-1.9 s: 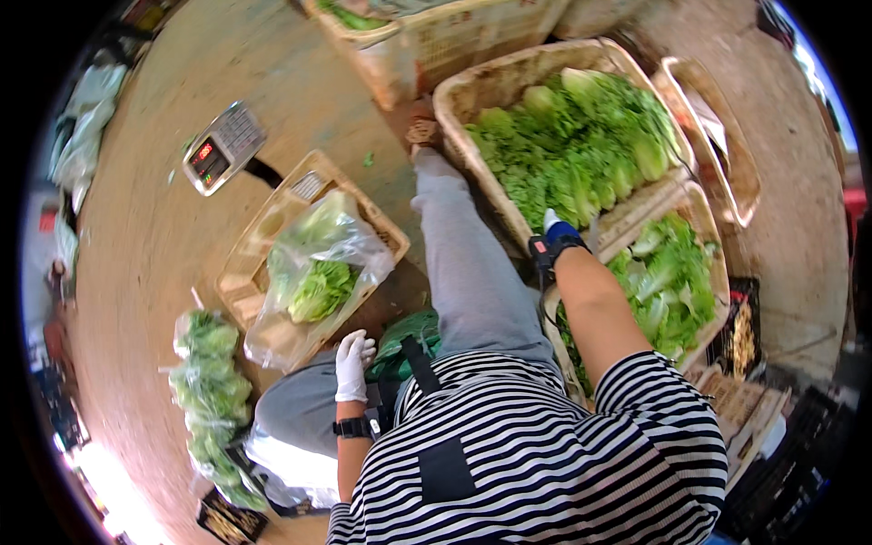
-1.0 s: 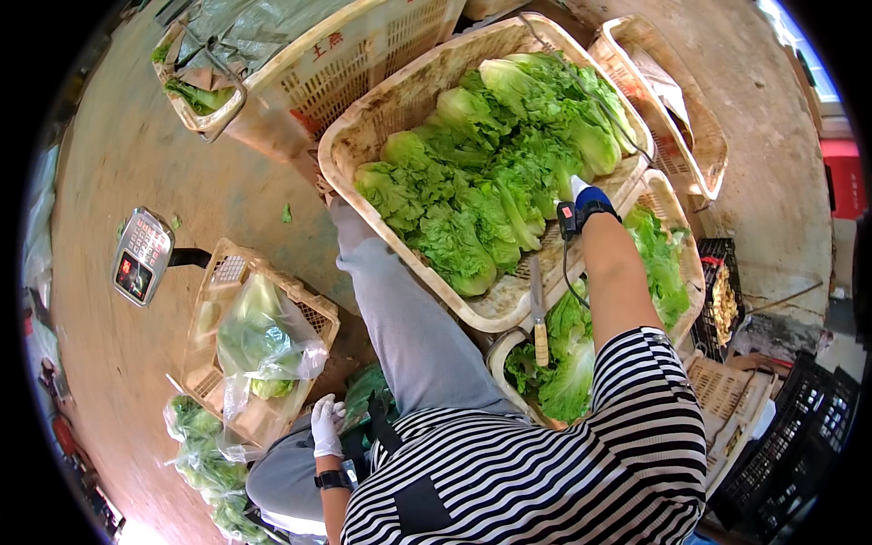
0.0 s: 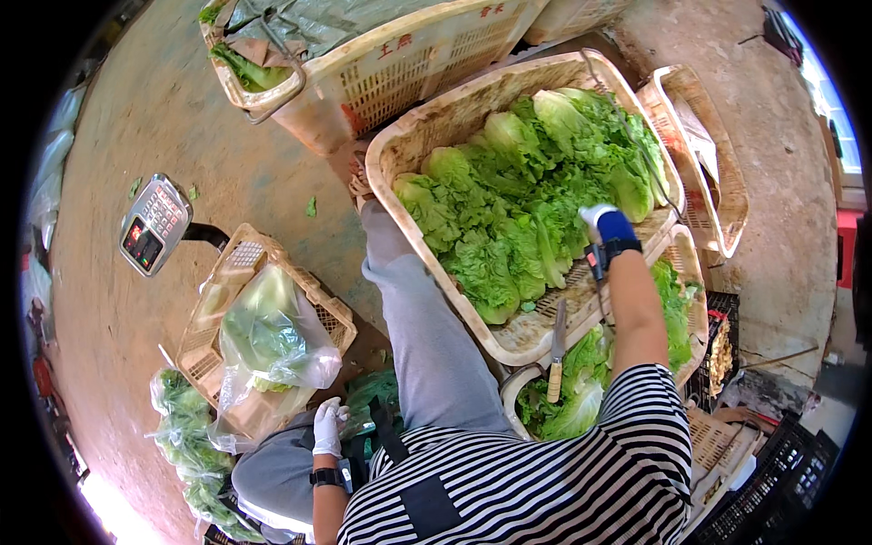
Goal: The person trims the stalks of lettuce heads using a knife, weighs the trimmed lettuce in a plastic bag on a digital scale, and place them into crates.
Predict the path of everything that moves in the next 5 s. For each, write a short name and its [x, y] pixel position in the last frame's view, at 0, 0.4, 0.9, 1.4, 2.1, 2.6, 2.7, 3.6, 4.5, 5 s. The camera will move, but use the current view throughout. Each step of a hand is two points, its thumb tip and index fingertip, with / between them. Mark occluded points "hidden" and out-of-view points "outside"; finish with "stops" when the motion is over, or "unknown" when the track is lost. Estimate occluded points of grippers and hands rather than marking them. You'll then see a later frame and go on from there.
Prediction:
leafy green lettuce head: [515, 140] [515, 140] [515, 140] [504, 139] [517, 175] [560, 175] stops
left hand: [334, 404]/[338, 402] [334, 402]/[337, 400] [335, 402]/[339, 400] [339, 397]/[342, 395] [338, 391]/[343, 387] [335, 394]/[339, 391] [336, 395]/[340, 392] [337, 390]/[342, 386] stops
right hand: [572, 199]/[589, 209] [426, 158]/[447, 145] [462, 156]/[484, 134] [499, 137]/[516, 119] [548, 131]/[537, 122] [461, 191]/[462, 189] [437, 246]/[440, 235] [478, 209]/[479, 198] [509, 254]/[528, 279] [503, 268]/[509, 283]

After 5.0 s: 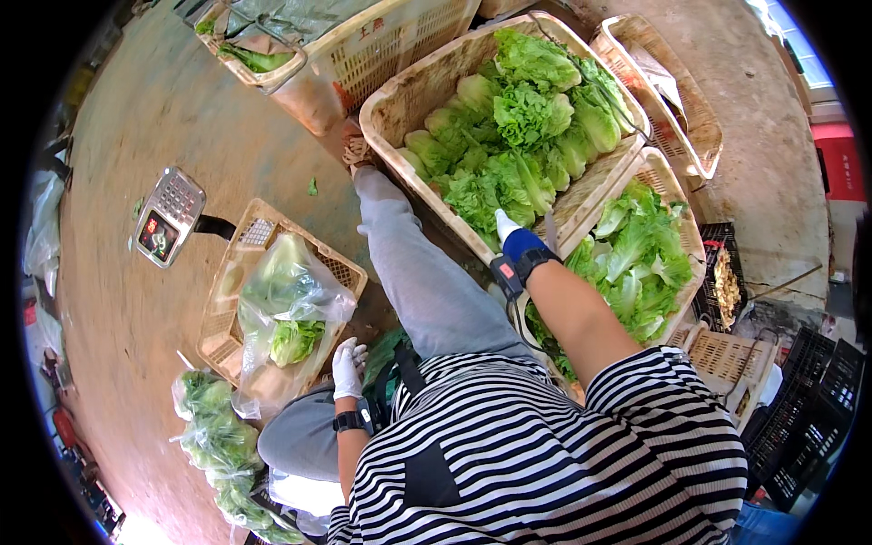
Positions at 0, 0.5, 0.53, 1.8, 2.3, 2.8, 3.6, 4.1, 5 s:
plump green lettuce head: [476, 204] [477, 202] [477, 203] [431, 134] stops
metal crate handle: [594, 76] [594, 76] [594, 76] [594, 76] [594, 76] [588, 78] [599, 66] [594, 69] [591, 55]
left hand: [353, 341]/[357, 338] [350, 344]/[355, 342] [350, 345]/[355, 342] [352, 344]/[357, 342] [352, 342]/[356, 341] [348, 358]/[350, 357] [355, 363]/[356, 365] stops
right hand: [499, 211]/[507, 228] [514, 210]/[498, 233] [515, 211]/[495, 232] [498, 217]/[541, 208] [485, 224]/[485, 230] [636, 125]/[632, 125] [643, 132]/[650, 129] [626, 137]/[633, 118] [631, 125]/[637, 117]

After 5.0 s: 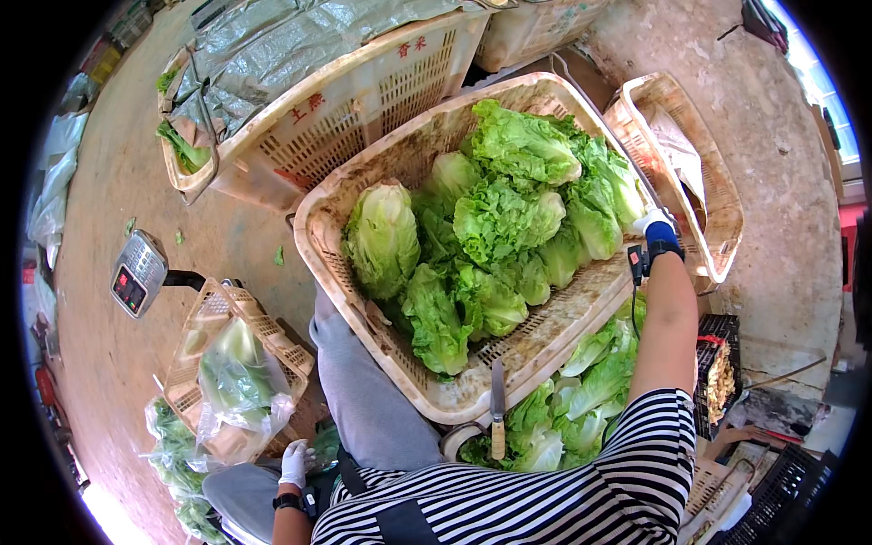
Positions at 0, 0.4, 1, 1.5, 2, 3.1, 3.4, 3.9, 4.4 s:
long romaine lettuce head: [608, 180] [616, 180] [637, 241] [490, 487] [463, 479] [482, 504] [478, 506] [442, 489] [417, 469]
metal crate handle: [606, 129] [598, 146] stops
left hand: [303, 442]/[306, 440] [303, 441]/[306, 439] [291, 424]/[292, 415] [383, 475]/[360, 386] [407, 452]/[424, 429] [417, 513]/[439, 463] [381, 503]/[424, 440] [383, 455]/[402, 416] [358, 447]/[388, 411]
right hand: [640, 223]/[650, 211] [639, 217]/[651, 205] [683, 249]/[677, 255] [596, 466]/[581, 440] [582, 518]/[551, 495] [599, 512]/[579, 481] [526, 543]/[549, 515] [506, 528]/[531, 515] [494, 503]/[502, 488]

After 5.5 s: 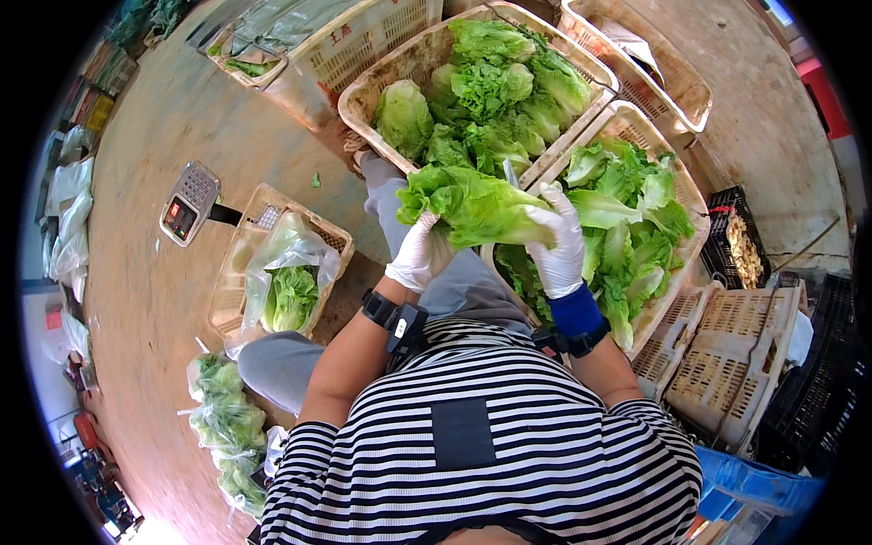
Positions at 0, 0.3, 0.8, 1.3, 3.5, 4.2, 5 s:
long romaine lettuce head: [477, 207] [474, 211] [472, 200] [458, 192] [404, 192] [411, 211] [409, 212]
left hand: [434, 206]/[456, 191] [421, 206]/[452, 190] [395, 204]/[430, 178] [415, 201]/[443, 180] [424, 232]/[427, 194] [401, 225]/[416, 191] [390, 222]/[407, 184]
right hand: [529, 235]/[535, 207] [643, 219]/[637, 213] [565, 217]/[550, 200] [525, 247]/[532, 214] [446, 217]/[456, 202] [577, 187]/[579, 177] [505, 279]/[502, 270]

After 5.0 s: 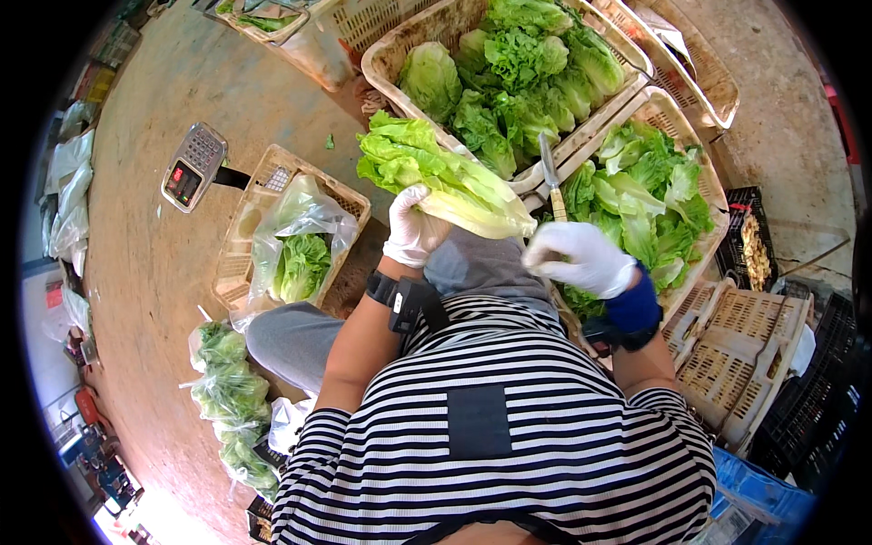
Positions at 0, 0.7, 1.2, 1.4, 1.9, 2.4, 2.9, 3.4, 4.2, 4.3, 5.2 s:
long romaine lettuce head: [444, 180] [427, 181] [518, 145] [499, 156] [557, 171] [573, 184] [550, 183] [537, 193] [537, 192] [537, 192] [553, 171]
left hand: [425, 190]/[443, 150] [404, 195]/[422, 140] [476, 201]/[475, 179] [487, 188]/[496, 159] [428, 147]/[426, 142] [531, 159]/[537, 139] [516, 170]/[524, 112] [505, 157]/[505, 127] [489, 160]/[490, 146] [491, 160]/[491, 145] [409, 115]/[408, 109]
right hand: [545, 260]/[542, 250] [498, 217]/[506, 181] [569, 196]/[579, 165] [558, 209]/[567, 173] [613, 212]/[617, 187] [622, 217]/[622, 189] [612, 220]/[609, 192] unknown

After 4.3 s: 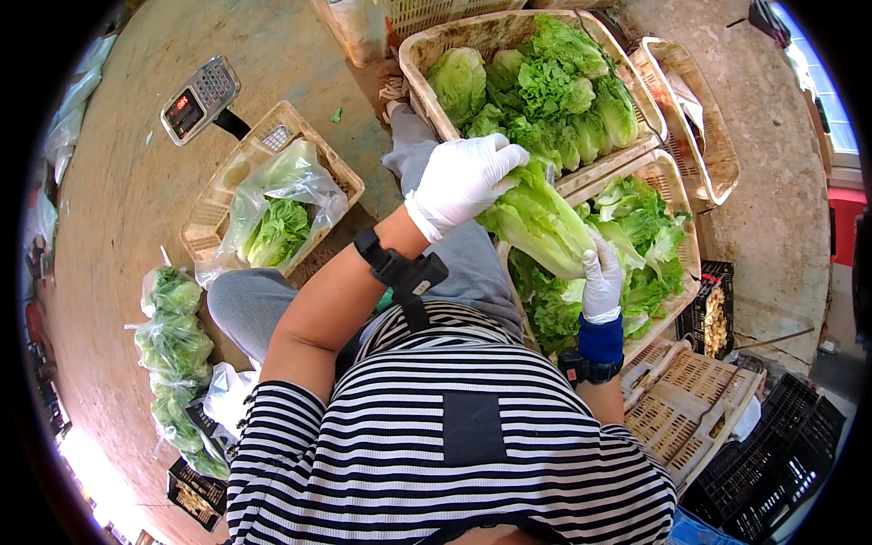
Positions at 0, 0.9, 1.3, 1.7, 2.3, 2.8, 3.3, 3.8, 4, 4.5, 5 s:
long romaine lettuce head: [540, 221] [556, 204] [585, 205] [555, 202] [556, 201] [575, 214] [496, 248] [517, 267] [541, 281] [555, 304] [478, 248]
knife with wooden handle: [557, 251] [557, 251] [557, 251] [557, 251] [557, 251] [557, 251] [548, 213] [579, 242] [586, 258] [588, 330] [559, 219]
left hand: [508, 179]/[514, 166] [442, 113]/[443, 107] [549, 215]/[553, 194] [512, 183]/[516, 177] [540, 208]/[543, 187] [487, 241]/[500, 196] [522, 249]/[522, 203] [548, 258]/[555, 230] [566, 290]/[573, 259] [569, 322]/[584, 283] [450, 158]/[511, 157]
right hand: [587, 252]/[584, 230] [610, 253]/[607, 236] [625, 258]/[629, 237] [609, 259]/[611, 234] [596, 257]/[609, 233] [619, 250]/[620, 234] [549, 229]/[573, 225] [579, 273]/[587, 260] [592, 297]/[600, 281] [599, 323]/[592, 323] [546, 244]/[550, 245]

